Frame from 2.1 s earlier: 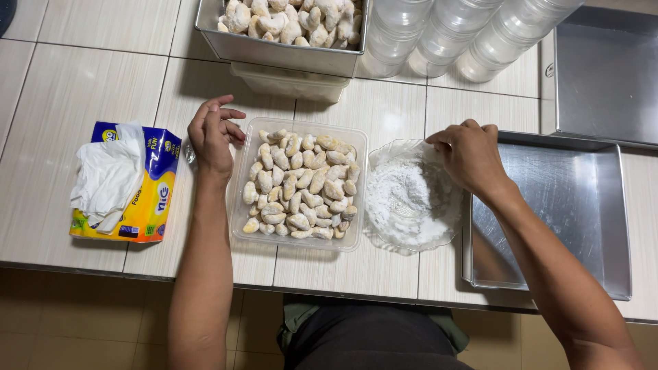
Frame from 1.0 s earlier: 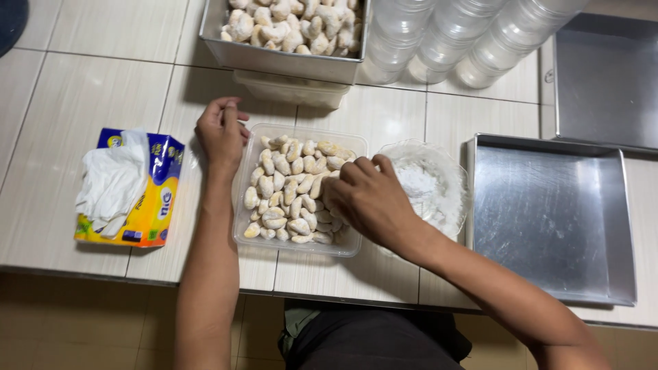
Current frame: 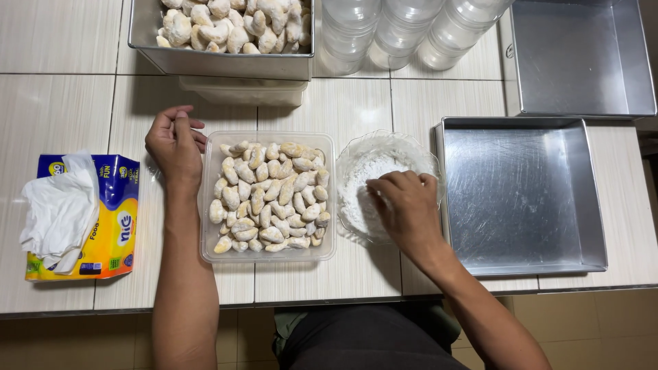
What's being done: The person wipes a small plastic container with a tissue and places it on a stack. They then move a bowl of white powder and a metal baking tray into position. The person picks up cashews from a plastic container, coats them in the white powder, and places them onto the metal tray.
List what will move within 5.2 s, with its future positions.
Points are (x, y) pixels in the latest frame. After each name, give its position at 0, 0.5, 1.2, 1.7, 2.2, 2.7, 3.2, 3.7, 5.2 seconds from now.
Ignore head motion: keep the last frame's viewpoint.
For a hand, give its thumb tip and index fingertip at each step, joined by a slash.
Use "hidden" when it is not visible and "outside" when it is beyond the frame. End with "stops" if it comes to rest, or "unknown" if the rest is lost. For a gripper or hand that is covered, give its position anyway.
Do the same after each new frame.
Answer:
left hand: (182, 114)/(190, 110) (184, 112)/(192, 109) (183, 112)/(192, 109) (185, 112)/(193, 109) (185, 112)/(192, 109) (184, 113)/(191, 109) (185, 112)/(192, 108) (185, 112)/(192, 108) (372, 118)/(374, 112)
right hand: (374, 193)/(369, 187) (365, 198)/(361, 196) (375, 206)/(367, 198) (372, 206)/(366, 201) (374, 206)/(366, 199) (377, 204)/(368, 197) (375, 194)/(370, 189) (374, 208)/(367, 201) (372, 220)/(365, 214)

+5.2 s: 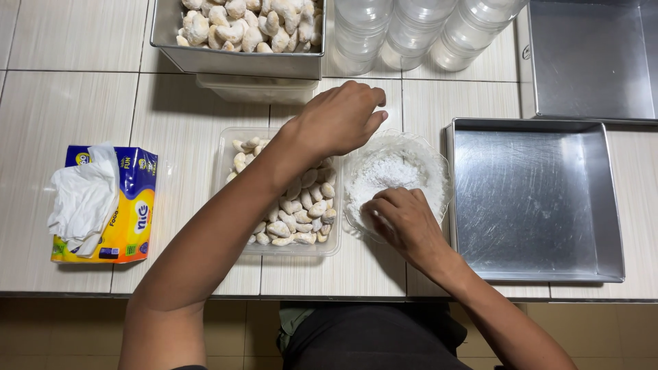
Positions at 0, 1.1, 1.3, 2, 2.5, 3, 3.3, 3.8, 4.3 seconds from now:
left hand: (376, 115)/(379, 110) (370, 129)/(389, 127) (364, 130)/(384, 129) (350, 122)/(361, 110) (177, 87)/(188, 76) (174, 94)/(181, 91) (185, 97)/(192, 94) stops
right hand: (374, 217)/(368, 211) (379, 207)/(374, 201) (380, 201)/(377, 196) (380, 206)/(374, 198) (378, 211)/(374, 200) (378, 205)/(371, 197) stops

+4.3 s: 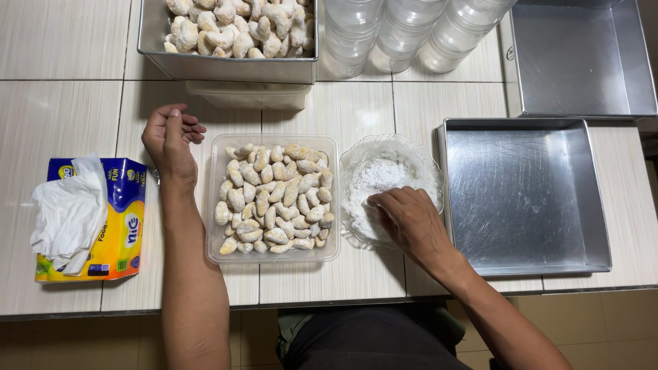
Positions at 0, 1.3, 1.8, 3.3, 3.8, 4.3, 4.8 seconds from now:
powder-coated cashew: hidden hidden (370, 194) (462, 142) (457, 141) stops
right hand: (379, 210)/(371, 202) (378, 209)/(369, 201) (383, 205)/(369, 196) (466, 145)/(474, 131) (459, 144)/(465, 130) (460, 146)/(466, 131) (476, 149)/(478, 141)

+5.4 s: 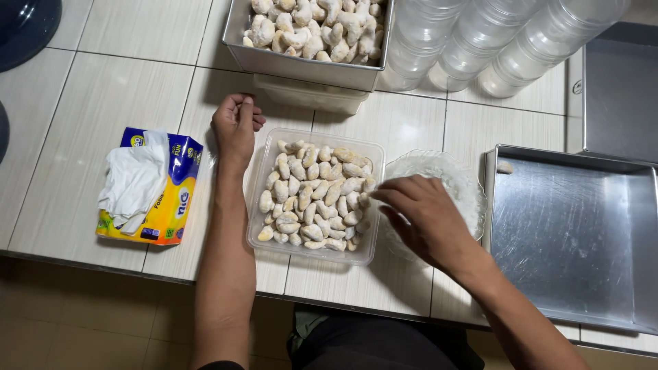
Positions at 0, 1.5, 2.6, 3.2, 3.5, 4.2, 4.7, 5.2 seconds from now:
right hand: (381, 210)/(375, 199) (440, 219)/(441, 208) (414, 244)/(408, 237) (417, 220)/(414, 216) (423, 231)/(419, 227) (418, 217)/(418, 210) (422, 221)/(420, 212) (424, 224)/(420, 215)

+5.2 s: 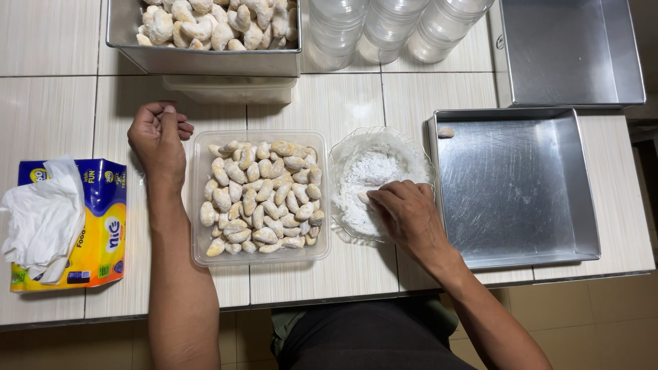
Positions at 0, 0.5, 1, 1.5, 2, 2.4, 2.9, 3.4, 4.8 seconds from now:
right hand: (375, 206)/(369, 198) (372, 207)/(367, 197) (369, 216)/(364, 211) (371, 207)/(366, 200) (371, 205)/(366, 196) (372, 207)/(367, 197) (374, 205)/(368, 196) (372, 205)/(364, 195) (376, 202)/(371, 197)

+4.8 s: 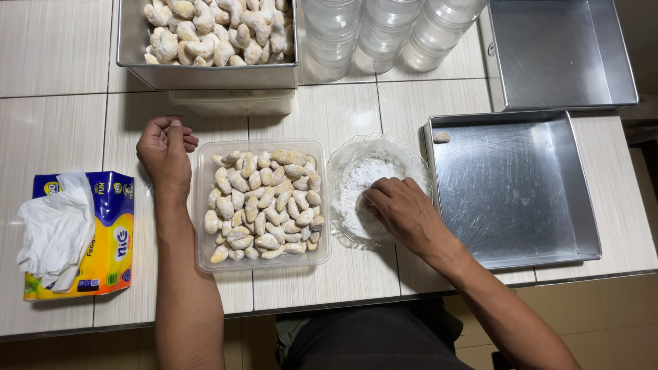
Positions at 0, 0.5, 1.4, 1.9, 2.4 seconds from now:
powder-coated cashew: hidden (360, 204) (486, 133) (470, 136) (469, 135)
right hand: (374, 207)/(369, 201) (371, 209)/(365, 202) (485, 139)/(488, 129) (477, 142)/(476, 128) (473, 141)/(472, 127)

